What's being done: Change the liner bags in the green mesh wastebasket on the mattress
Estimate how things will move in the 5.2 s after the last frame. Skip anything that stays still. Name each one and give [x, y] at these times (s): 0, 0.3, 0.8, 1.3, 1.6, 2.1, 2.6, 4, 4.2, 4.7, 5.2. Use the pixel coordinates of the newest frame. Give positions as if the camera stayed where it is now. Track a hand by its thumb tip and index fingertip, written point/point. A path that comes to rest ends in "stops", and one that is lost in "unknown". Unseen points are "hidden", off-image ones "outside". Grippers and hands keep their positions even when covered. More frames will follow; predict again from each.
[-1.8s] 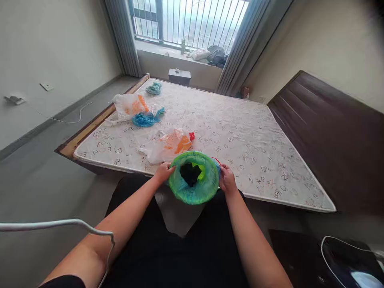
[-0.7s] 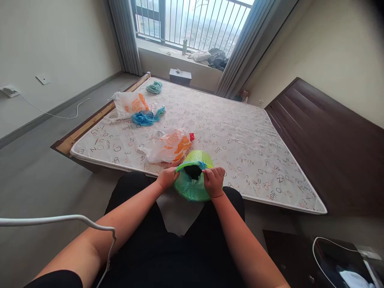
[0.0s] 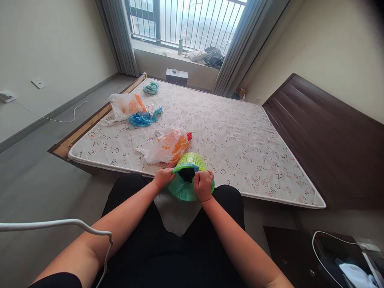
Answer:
green mesh wastebasket: [191, 174] [192, 177] [189, 172] [190, 165] [203, 149] stops
blue liner bag with red drawstring: [188, 184] [187, 183] [186, 177] [192, 173] [196, 169] [195, 163] [196, 162] [193, 157] stops
left hand: [175, 172]/[175, 174] [176, 168]/[175, 172] [171, 164]/[170, 167] [171, 157]/[167, 157] [176, 165]/[173, 165] [157, 149]/[156, 157] [160, 153]/[158, 154] [165, 162]/[164, 157] [165, 161]/[163, 157] [165, 162]/[164, 160] [165, 164]/[164, 162]
right hand: [197, 173]/[195, 178] [192, 177]/[191, 182] [196, 174]/[197, 179] [219, 170]/[218, 172] [217, 167]/[221, 167] [219, 167]/[222, 169] unknown

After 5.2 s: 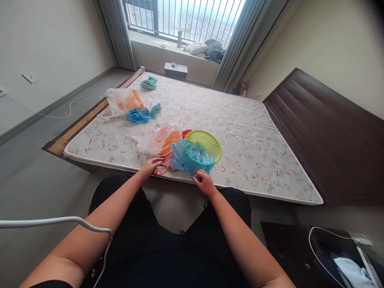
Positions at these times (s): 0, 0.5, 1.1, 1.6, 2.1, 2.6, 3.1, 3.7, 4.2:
blue liner bag with red drawstring: [192, 158] [194, 160] [195, 156] [202, 155] [199, 150] [198, 151] [197, 149] [199, 151] [197, 155]
left hand: [164, 162]/[163, 160] [162, 166]/[157, 171] [143, 151]/[143, 158] [177, 151]/[177, 155] [177, 125]/[179, 130] [172, 129]/[173, 126] [204, 151]/[201, 152] [188, 137]/[184, 143] [196, 143]/[196, 150]
right hand: [194, 178]/[195, 180] [218, 167]/[218, 170] [240, 165]/[239, 160] [242, 158]/[254, 145] [261, 139]/[245, 144] [236, 139]/[231, 154] [200, 145]/[204, 152] [198, 147]/[201, 154] [193, 147]/[191, 145]

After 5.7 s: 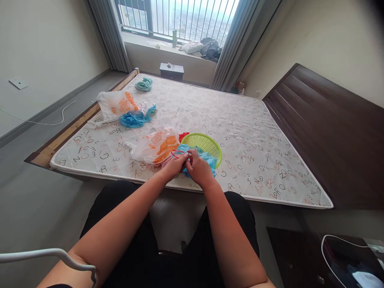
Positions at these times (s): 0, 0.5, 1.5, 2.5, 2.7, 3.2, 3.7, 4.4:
left hand: [191, 154]/[185, 161] [194, 153]/[191, 162] [197, 163]/[193, 168] [188, 150]/[186, 153] [189, 151]/[188, 155] [193, 156]/[190, 160] [194, 155]/[190, 159] [189, 152]/[188, 154]
right hand: [187, 160]/[187, 152] [193, 154]/[193, 157] [194, 152]/[193, 151] [187, 159]/[184, 159] [190, 154]/[189, 153] [192, 155]/[190, 145] [196, 157]/[194, 159] [190, 160]/[192, 160]

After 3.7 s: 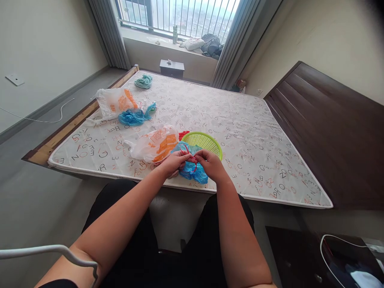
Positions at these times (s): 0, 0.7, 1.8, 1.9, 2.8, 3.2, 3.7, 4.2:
blue liner bag with red drawstring: [192, 163] [190, 161] [192, 162] [193, 163] [193, 165] [193, 162] [194, 160] [196, 152]
left hand: [194, 154]/[190, 158] [189, 152]/[189, 153] [188, 153]/[188, 156] [190, 153]/[190, 157] [194, 165]/[193, 167] [193, 162]/[190, 165] [182, 144]/[181, 151] [162, 135]/[160, 140]
right hand: [196, 156]/[194, 158] [190, 160]/[192, 160] [190, 155]/[190, 161] [191, 153]/[188, 157] [189, 154]/[190, 159] [199, 147]/[200, 152] [223, 146]/[221, 150] [229, 149]/[228, 153]

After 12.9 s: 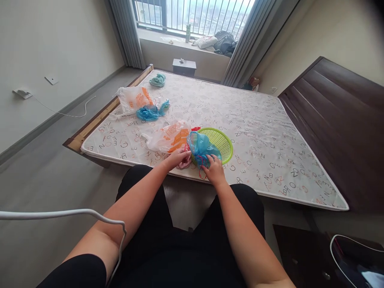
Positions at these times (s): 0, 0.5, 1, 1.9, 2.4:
blue liner bag with red drawstring: [203, 150] [201, 151] [205, 153] [204, 158] [209, 153]
left hand: [193, 152]/[187, 159] [168, 136]/[166, 144] [174, 136]/[178, 133] [190, 157]/[187, 164] [206, 156]/[203, 153]
right hand: [203, 162]/[206, 155] [230, 154]/[229, 155] [241, 153]/[232, 159] [208, 161]/[206, 161] [165, 206]/[164, 203]

